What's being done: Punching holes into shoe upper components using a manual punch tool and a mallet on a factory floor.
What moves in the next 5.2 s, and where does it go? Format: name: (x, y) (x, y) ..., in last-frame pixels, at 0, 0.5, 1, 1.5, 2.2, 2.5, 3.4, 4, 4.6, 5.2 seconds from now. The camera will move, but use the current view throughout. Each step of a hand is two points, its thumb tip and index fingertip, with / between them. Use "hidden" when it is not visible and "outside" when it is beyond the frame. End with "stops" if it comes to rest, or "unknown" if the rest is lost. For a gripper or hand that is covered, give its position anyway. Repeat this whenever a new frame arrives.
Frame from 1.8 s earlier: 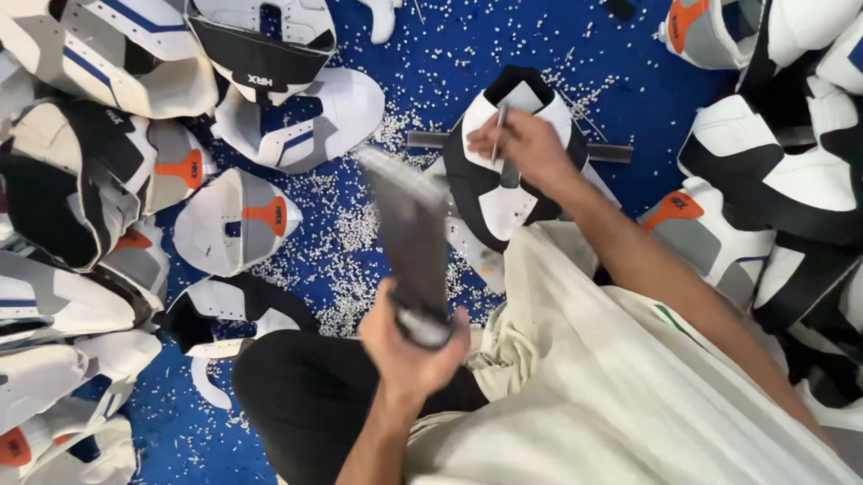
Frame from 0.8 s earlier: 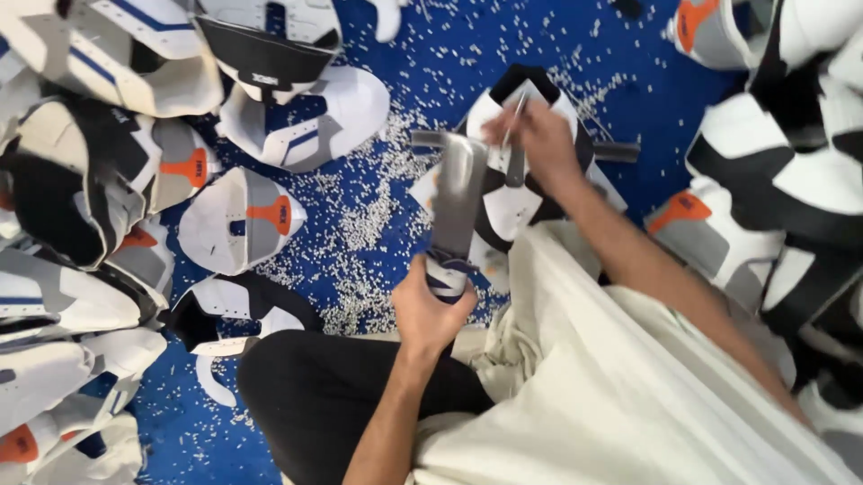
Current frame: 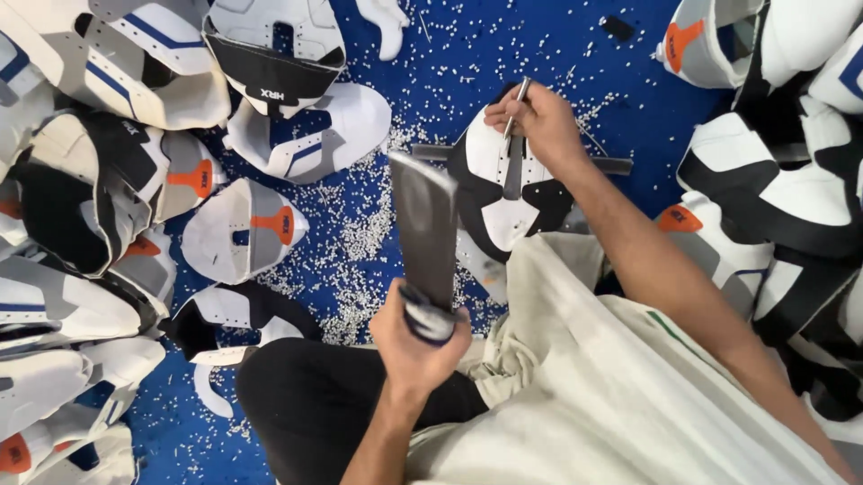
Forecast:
flat metal bar mallet with wrapped handle: (426, 245) (472, 197) (423, 337) (423, 337) (423, 337) (423, 337) (423, 337) (437, 306) (416, 270) (454, 247)
thin metal hole punch: (516, 106) (524, 126) (590, 118) (669, 117) (566, 216) (647, 74) (574, 135) (536, 167) (519, 173) (530, 167)
white and grey shoe upper with blue stripes: (709, 43) (709, 43) (709, 43) (709, 43) (470, 230) (566, 63) (518, 156) (516, 167) stops
left hand: (465, 306)/(432, 295) (478, 275)/(444, 248) (420, 223)/(379, 192) (341, 166)/(321, 155) (433, 230)/(430, 222) (500, 86)/(504, 33) (485, 222)/(506, 207) (442, 360)/(420, 301) (457, 364)/(388, 282) (479, 313)/(446, 294)
right hand: (510, 99)/(503, 104) (525, 127)/(509, 113) (576, 122)/(578, 104) (645, 122)/(668, 91) (525, 239)/(541, 215) (595, 66)/(607, 44) (557, 228)/(527, 196) (526, 170)/(525, 168) (514, 183)/(505, 180) (527, 157)/(519, 162)

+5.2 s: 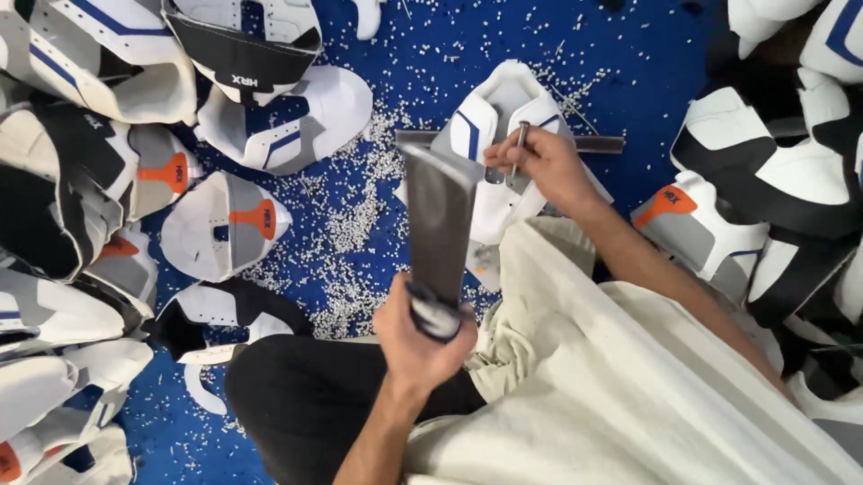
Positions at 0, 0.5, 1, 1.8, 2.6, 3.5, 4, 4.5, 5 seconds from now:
flat metal bar mallet with wrapped handle: (438, 240) (475, 218) (476, 214) (442, 302) (463, 214) (434, 227) (450, 227) (457, 209) (454, 202)
thin metal hole punch: (518, 151) (521, 145) (523, 139) (514, 124) (555, 86) (490, 150) hidden hidden hidden
left hand: (469, 307)/(434, 288) (476, 286)/(448, 264) (478, 283)/(452, 265) (472, 271)/(440, 260) (472, 278)/(447, 259) (451, 289)/(425, 273) (449, 276)/(428, 271) (460, 277)/(428, 253) (457, 269)/(425, 250)
right hand: (514, 140)/(506, 146) (516, 163)/(501, 152) (519, 151)/(509, 139) (505, 130)/(496, 128) (547, 77)/(537, 80) (485, 151)/(481, 157) (472, 166)/(459, 157) (481, 165)/(463, 149) (478, 159)/(462, 138)

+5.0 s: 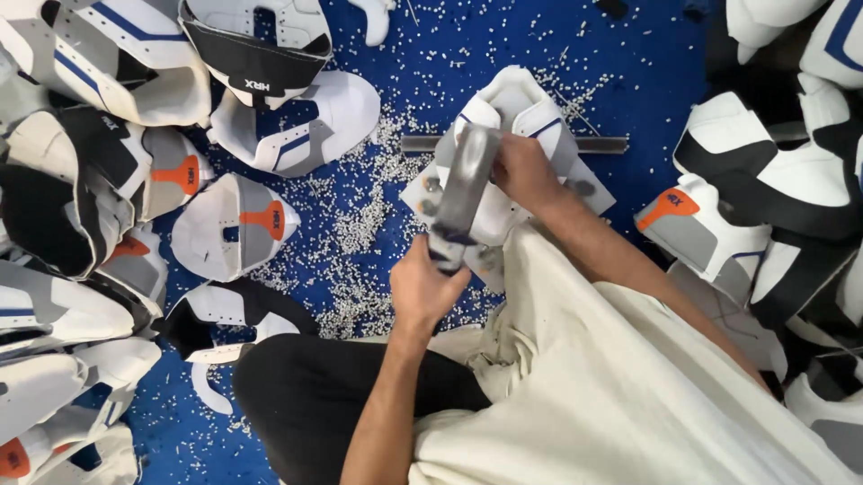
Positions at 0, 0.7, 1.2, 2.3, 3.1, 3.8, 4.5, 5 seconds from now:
flat metal bar mallet with wrapped handle: (462, 198) (446, 209) (426, 246) (432, 303) (432, 303) (432, 303) (431, 285) (480, 221)
thin metal hole punch: hidden (508, 82) (560, 61) (573, 160) (561, 171) (553, 178) (514, 157) (526, 159)
black and white shoe upper: (766, 164) (766, 164) (766, 164) (539, 188) (527, 91) (514, 146) (512, 140) (512, 140)
left hand: (464, 265)/(433, 246) (472, 280)/(441, 266) (441, 318)/(410, 300) (572, 255)/(606, 224) (487, 125)/(506, 96) (495, 248)/(500, 215) (453, 348)/(411, 292) (487, 293)/(462, 271)
right hand: (487, 157)/(471, 136) (501, 73)/(494, 81) (572, 46)/(553, 56) (562, 172)/(559, 145) (564, 111)/(559, 62) (545, 181)/(533, 176) (513, 162)/(511, 165) (522, 177)/(509, 161)

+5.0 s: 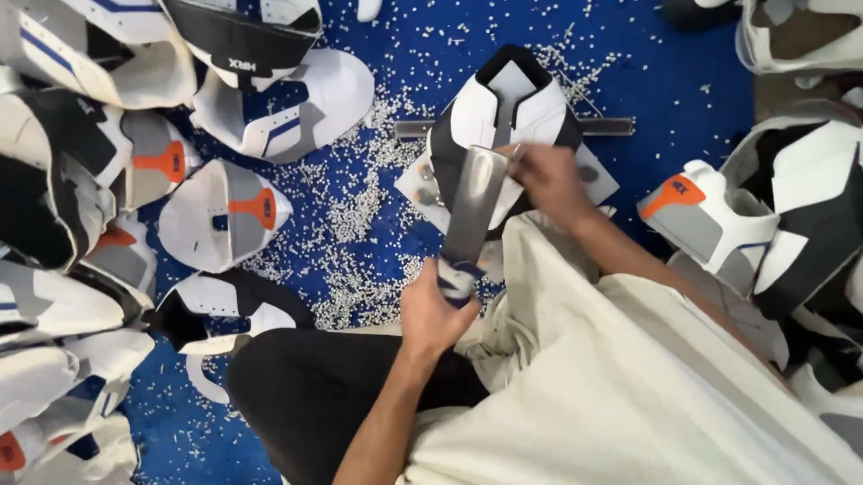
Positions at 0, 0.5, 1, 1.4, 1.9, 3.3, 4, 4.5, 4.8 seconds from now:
flat metal bar mallet with wrapped handle: (469, 222) (391, 422) (409, 346) (436, 240) (437, 244) (329, 378) (359, 270) (449, 211) (384, 400)
thin metal hole punch: (516, 156) (516, 147) (513, 130) (514, 107) (526, 91) (478, 132) (486, 126) (488, 128) (486, 119)
left hand: (478, 297)/(451, 275) (474, 355)/(421, 334) (472, 293)/(440, 276) (475, 287)/(438, 270) (479, 281)/(434, 253) (436, 370)/(400, 367) (443, 320)/(405, 314) (456, 281)/(430, 266) (453, 301)/(417, 293)
right hand: (513, 175)/(499, 158) (508, 138)/(500, 147) (504, 128)/(498, 133) (508, 101)/(502, 108) (521, 83)/(511, 93) (471, 136)/(466, 137) (480, 122)/(473, 127) (478, 145)/(466, 133) (471, 123)/(470, 129)

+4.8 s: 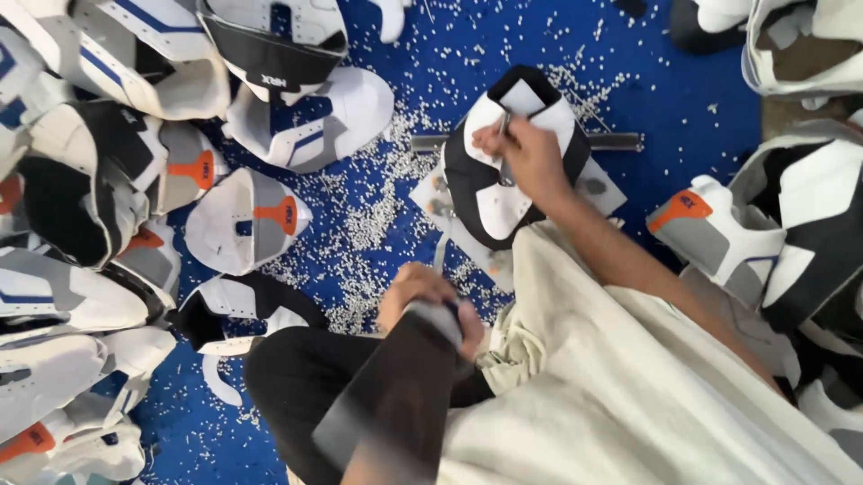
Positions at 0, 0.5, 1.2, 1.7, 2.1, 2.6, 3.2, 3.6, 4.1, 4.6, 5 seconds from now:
flat metal bar mallet with wrapped handle: (398, 391) (443, 294) (456, 211) (467, 194) (439, 315) stops
thin metal hole punch: (504, 131) (499, 133) (516, 100) (510, 117) (602, 105) (596, 118) (587, 139) (578, 159) (576, 168) (575, 175) (574, 179)
white and grey shoe upper with blue stripes: (806, 46) (806, 46) (806, 46) (806, 46) (806, 46) outside (503, 203) (561, 205) (559, 79) (524, 144) (524, 151)
left hand: (467, 301)/(433, 292) (471, 270)/(442, 264) (470, 279)/(442, 261) (468, 267)/(438, 246) (432, 244)/(395, 215) (394, 170)/(381, 166) (436, 209)/(445, 194) (495, 215)/(493, 199) (483, 101)/(509, 48) (480, 227)/(506, 200) (500, 253)/(505, 217)
right hand: (489, 135)/(488, 140) (495, 134)/(490, 141) (499, 106)/(500, 116) (502, 124)/(492, 102) (592, 113)/(583, 95) (775, 84)/(847, 34) (537, 199)/(555, 139) (539, 166)/(546, 148) (580, 111)/(568, 51) (557, 229)/(533, 188) (557, 178)/(550, 165)

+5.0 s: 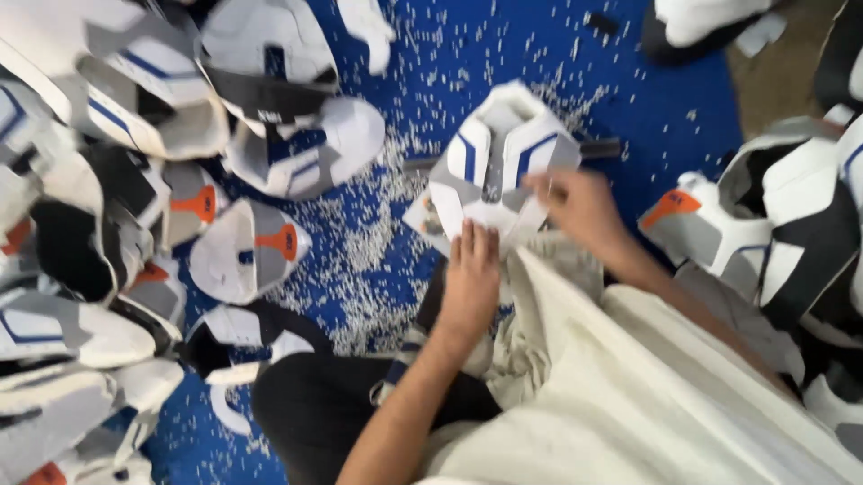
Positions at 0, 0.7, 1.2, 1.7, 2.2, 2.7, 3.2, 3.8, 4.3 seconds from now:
flat metal bar mallet with wrapped handle: (418, 330) (417, 303) (444, 329) (392, 309) (447, 228) (453, 232) (434, 231) (442, 237) (439, 225)
thin metal hole punch: (553, 190) (507, 161) (496, 212) (510, 164) (521, 137) (510, 138) (519, 122) (525, 118) (548, 96)
left hand: (486, 264)/(490, 230) (437, 370)/(400, 332) (469, 316)/(448, 307) (467, 343)/(431, 326) (474, 299)/(440, 286) (477, 300)/(442, 286) (473, 297)/(434, 290) (471, 306)/(432, 286) (461, 290)/(434, 277)
right hand: (536, 189)/(529, 178) (499, 173)/(497, 174) (491, 213)/(479, 202) (499, 168)/(494, 169) (512, 144)/(508, 151) (505, 137)/(498, 145) (515, 115)/(510, 125) (523, 105)/(517, 113) (531, 108)/(529, 112)

